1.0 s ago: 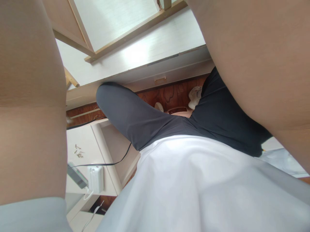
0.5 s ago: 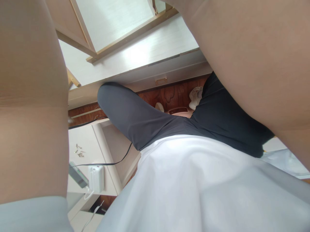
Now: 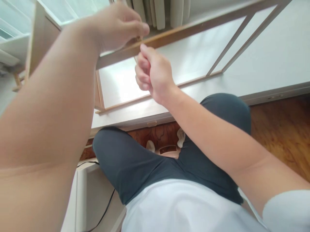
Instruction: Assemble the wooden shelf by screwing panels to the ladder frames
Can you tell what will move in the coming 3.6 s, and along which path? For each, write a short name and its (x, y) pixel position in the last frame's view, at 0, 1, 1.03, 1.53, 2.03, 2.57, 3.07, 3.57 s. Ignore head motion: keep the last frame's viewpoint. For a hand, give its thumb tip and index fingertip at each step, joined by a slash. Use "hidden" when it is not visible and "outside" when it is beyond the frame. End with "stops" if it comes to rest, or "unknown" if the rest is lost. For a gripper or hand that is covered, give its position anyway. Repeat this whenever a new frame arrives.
small metal screw: (141, 41) (133, 46) (133, 46) (133, 44) (134, 47) (136, 50) (140, 54) (138, 52)
right hand: (139, 43)/(150, 64) (135, 50)/(145, 71) (135, 49)/(145, 72) (138, 50)/(145, 72) (133, 53)/(141, 74) (137, 58)/(147, 80) (140, 61)/(147, 77) (140, 60)/(147, 75)

